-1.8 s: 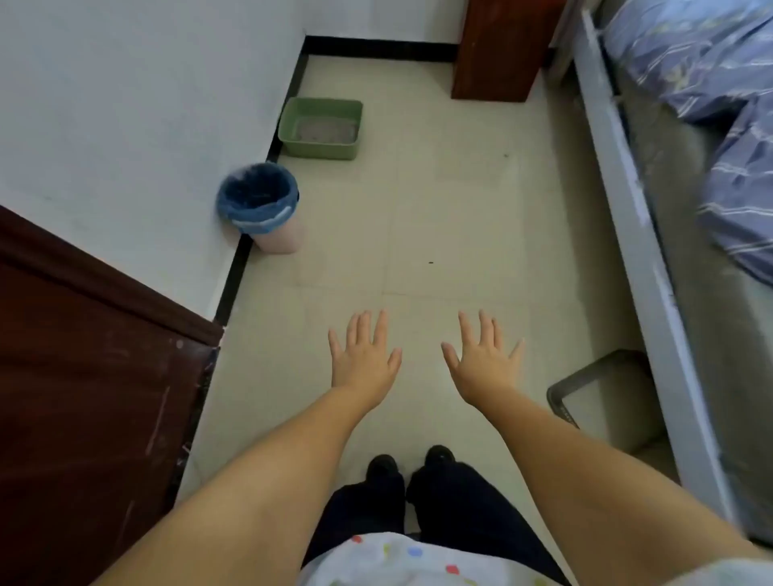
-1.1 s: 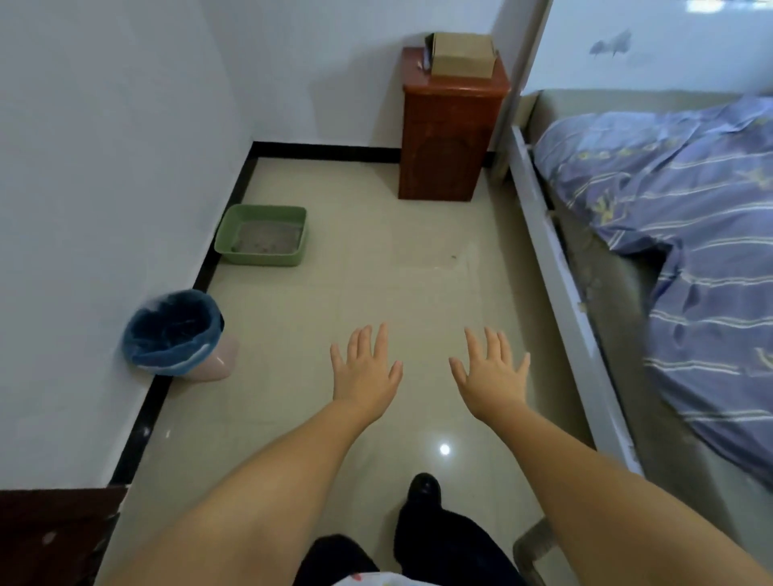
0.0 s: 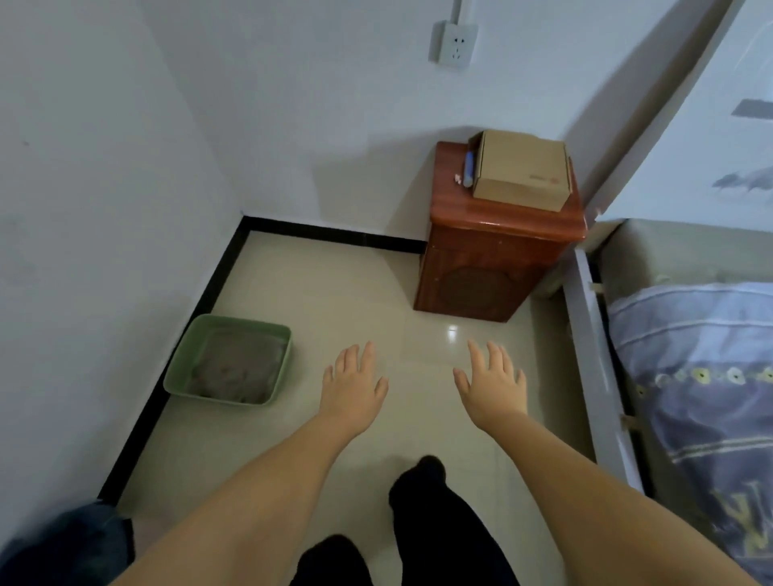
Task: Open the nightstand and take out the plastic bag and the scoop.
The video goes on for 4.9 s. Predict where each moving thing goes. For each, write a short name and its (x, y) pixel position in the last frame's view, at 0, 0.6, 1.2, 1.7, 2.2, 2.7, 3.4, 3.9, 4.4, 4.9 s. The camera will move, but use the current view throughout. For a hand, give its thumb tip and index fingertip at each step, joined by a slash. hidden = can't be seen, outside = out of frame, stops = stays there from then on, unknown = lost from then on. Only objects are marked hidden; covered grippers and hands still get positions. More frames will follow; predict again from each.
red-brown wooden nightstand door: (475, 288) (475, 288) (476, 285) (475, 292) (482, 319) (549, 330) (535, 312) stops
clear plastic bag with red print: hidden hidden hidden hidden (447, 276) (447, 276) (447, 276) (447, 276) (445, 275) (477, 284)
light blue plastic scoop: hidden hidden hidden hidden (469, 276) (469, 276) (469, 276) (474, 271) (475, 275) (504, 299)
left hand: (382, 371)/(367, 336) (431, 279)/(420, 264) (440, 268)/(425, 250) (437, 276)/(435, 270) (457, 327)/(459, 316) (531, 389)/(541, 365) (458, 311)/(459, 308) (452, 296)/(437, 279) (434, 289)/(434, 286) (468, 302)/(466, 302)
right hand: (458, 366)/(474, 338) (448, 275)/(449, 257) (463, 254)/(452, 236) (453, 260)/(447, 253) (465, 299)/(467, 310) (541, 342)/(533, 321) (518, 296)/(514, 291) (463, 279)/(467, 283) (470, 289)/(469, 292) (505, 315)/(506, 323)

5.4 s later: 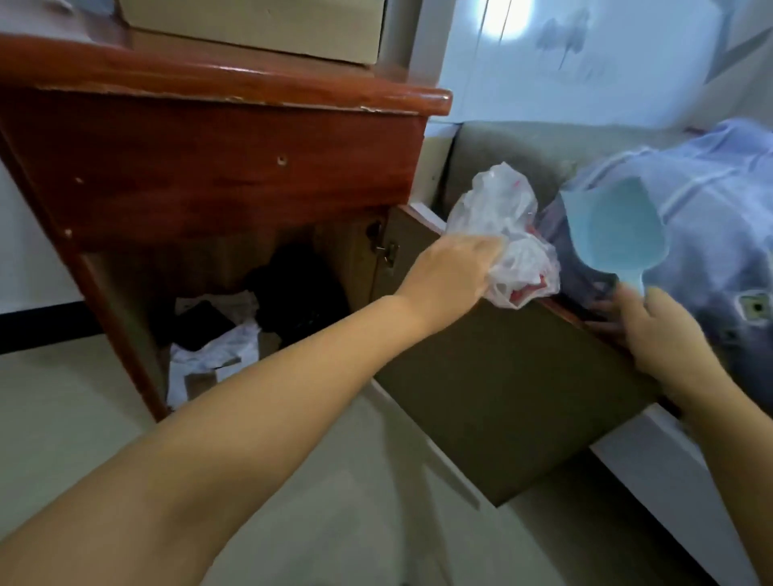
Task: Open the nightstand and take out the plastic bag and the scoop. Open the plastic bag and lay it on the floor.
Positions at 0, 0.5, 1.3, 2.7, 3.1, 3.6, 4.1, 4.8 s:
red-brown wooden nightstand door: (507, 362) (440, 411) (284, 297) hidden hidden hidden hidden hidden
clear plastic bag with red print: (507, 239) (479, 290) (249, 352) hidden hidden hidden hidden hidden
light blue plastic scoop: (618, 232) (548, 289) (386, 280) hidden hidden hidden hidden hidden
left hand: (497, 270)/(499, 255) (474, 296)/(454, 319) (192, 365)/(186, 369) unknown
right hand: (608, 279)/(599, 300) (551, 321)/(524, 349) (368, 315)/(361, 306) unknown

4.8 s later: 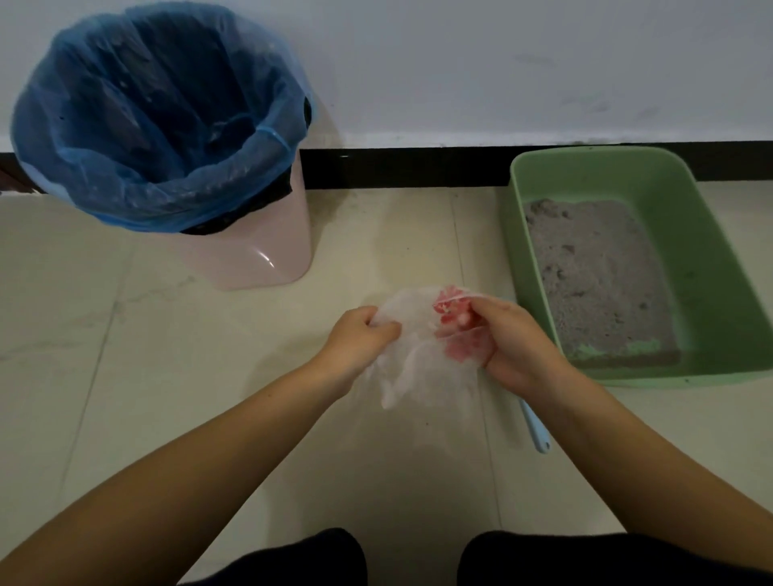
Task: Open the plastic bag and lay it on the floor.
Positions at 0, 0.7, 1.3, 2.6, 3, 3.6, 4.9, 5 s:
clear plastic bag with red print: (429, 344) (442, 322) (391, 305) (357, 316) (403, 316) (407, 314) (414, 332) (409, 327)
left hand: (394, 326)/(394, 334) (402, 334)/(395, 259) (336, 258)/(351, 262) (388, 354)/(406, 339) (409, 370)/(423, 367) (371, 330)/(372, 306) (403, 356)/(405, 332) (392, 381)/(396, 358)
right hand: (453, 304)/(446, 309) (481, 255)/(478, 263) (528, 279)/(529, 238) (379, 318)/(362, 311) (413, 287)/(411, 278) (477, 328)/(445, 336) (423, 285)/(405, 283) (430, 272)/(416, 266)

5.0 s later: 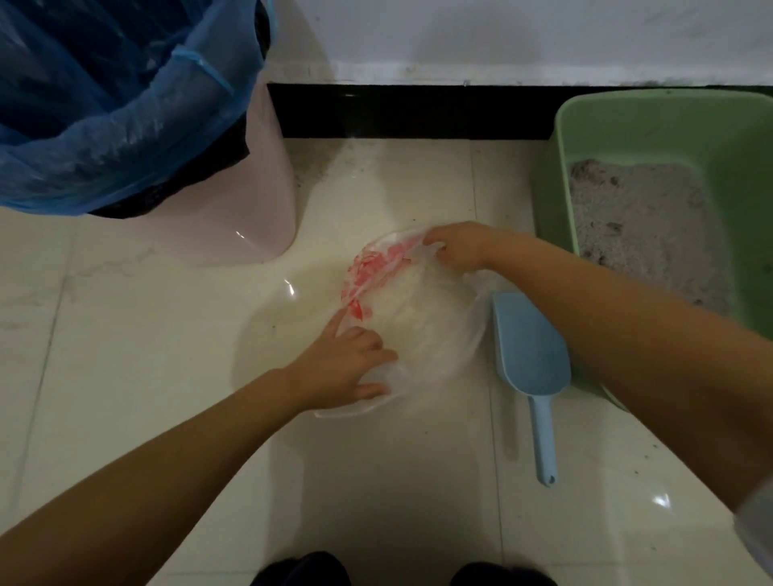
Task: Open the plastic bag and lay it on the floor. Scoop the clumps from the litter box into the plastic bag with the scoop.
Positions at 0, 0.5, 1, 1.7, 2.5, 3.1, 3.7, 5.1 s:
clear plastic bag with red print: (411, 317) (417, 300) (401, 306) stops
light blue plastic scoop: (531, 350) (531, 349) (595, 355) (688, 192) (645, 215) (745, 274) (721, 287) (722, 321)
pair of gray litter clumps: hidden hidden hidden (621, 279) (621, 279) (621, 279) (615, 296) (616, 303)
left hand: (386, 389)/(394, 355) (426, 349)/(430, 334) (473, 297)/(480, 311) (585, 334)/(560, 311) (579, 321)/(569, 328) (579, 305)/(569, 302) (580, 305)/(577, 308) (582, 305)/(569, 299)
right hand: (439, 254)/(422, 243) (526, 424)/(556, 418) (635, 415)/(639, 412) (745, 231)/(738, 206) (743, 208)/(712, 213) outside outside outside

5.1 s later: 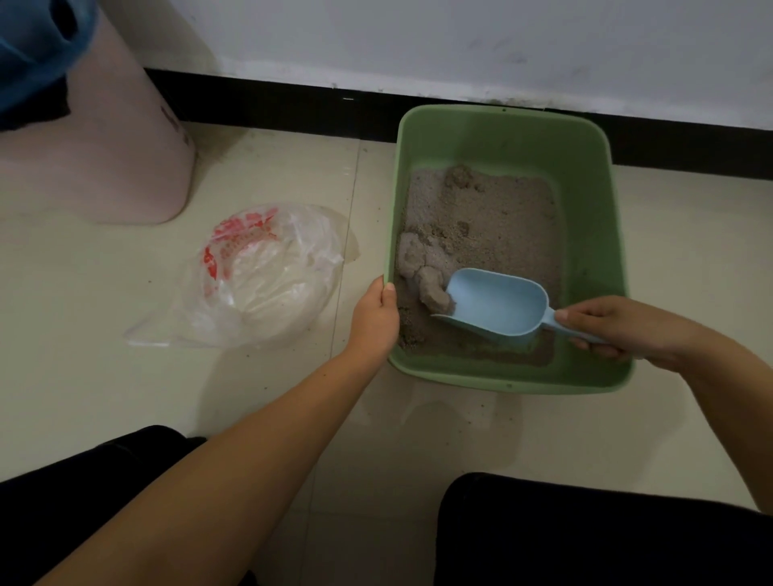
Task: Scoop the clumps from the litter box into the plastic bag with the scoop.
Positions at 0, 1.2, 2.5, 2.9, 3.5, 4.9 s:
light blue plastic scoop: (498, 303) (465, 245) (464, 254) (467, 237) (321, 235) (274, 176)
pair of gray litter clumps: (429, 284) (427, 236) (434, 243) (453, 237) (326, 249) (228, 276)
right hand: (553, 314)/(573, 342) (506, 264)/(508, 280) (492, 296)/(477, 301) (508, 279)/(497, 288) (369, 221)/(395, 242) (326, 182)/(336, 212)

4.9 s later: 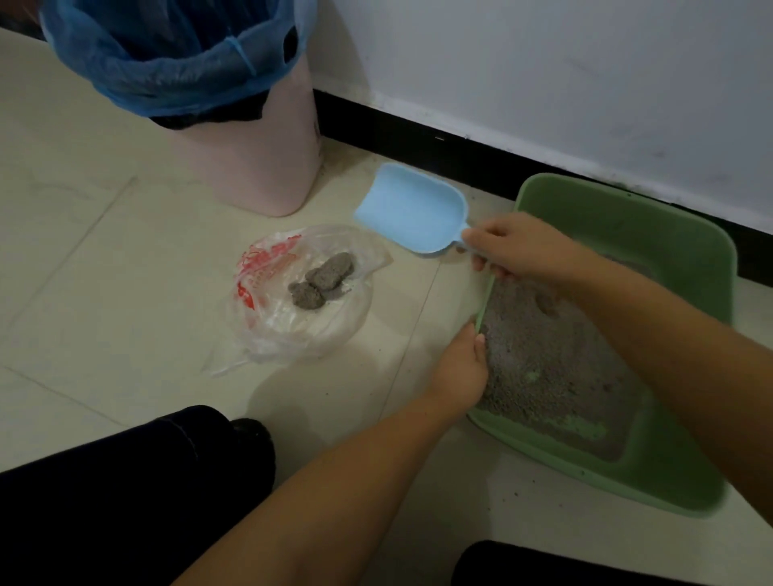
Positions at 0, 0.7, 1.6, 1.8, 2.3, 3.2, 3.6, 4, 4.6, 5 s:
light blue plastic scoop: (414, 210) (607, 322) (582, 305) (563, 287) (559, 274) (543, 308) (574, 306) (492, 253) (322, 293) (322, 274)
crumbly gray litter clump: (539, 258) (539, 258) (553, 278) (539, 268) (551, 251) (527, 301) (544, 288) (479, 267) (285, 302) (265, 316)
right hand: (461, 228)/(459, 256) (643, 341)/(645, 352) (614, 337)/(612, 366) (588, 307)/(593, 341) (578, 312)/(571, 325) (579, 350)/(591, 351) (609, 355)/(609, 387) (552, 284)/(563, 318) (347, 277)/(369, 278) (350, 270)/(363, 252)

